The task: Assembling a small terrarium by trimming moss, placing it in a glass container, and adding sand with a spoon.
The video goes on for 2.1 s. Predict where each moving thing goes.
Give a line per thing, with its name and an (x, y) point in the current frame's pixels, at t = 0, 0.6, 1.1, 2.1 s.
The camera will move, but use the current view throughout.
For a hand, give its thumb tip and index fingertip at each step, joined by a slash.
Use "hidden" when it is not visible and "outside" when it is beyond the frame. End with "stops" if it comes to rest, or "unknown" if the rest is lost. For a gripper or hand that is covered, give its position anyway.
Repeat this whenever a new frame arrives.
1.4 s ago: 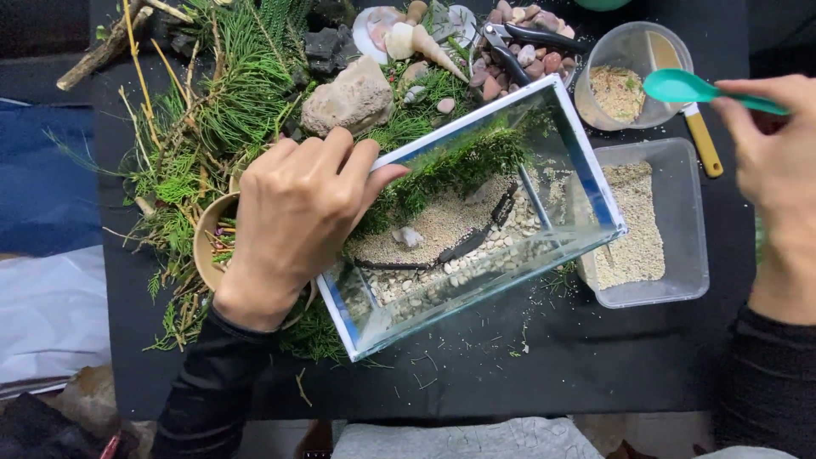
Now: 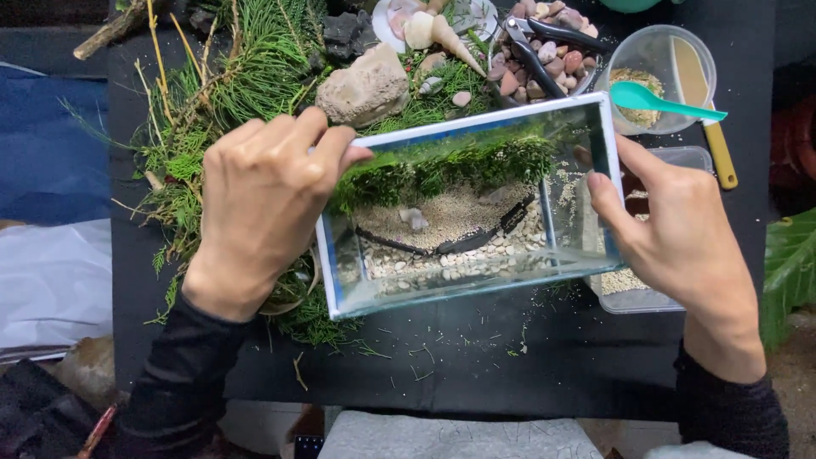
left hand: (379, 150)/(325, 160) (397, 127)/(351, 121) (412, 135)/(375, 109) (215, 160)/(200, 147)
right hand: (592, 177)/(587, 134) (607, 211)/(598, 194) (629, 206)/(626, 162) (310, 182)/(296, 176)

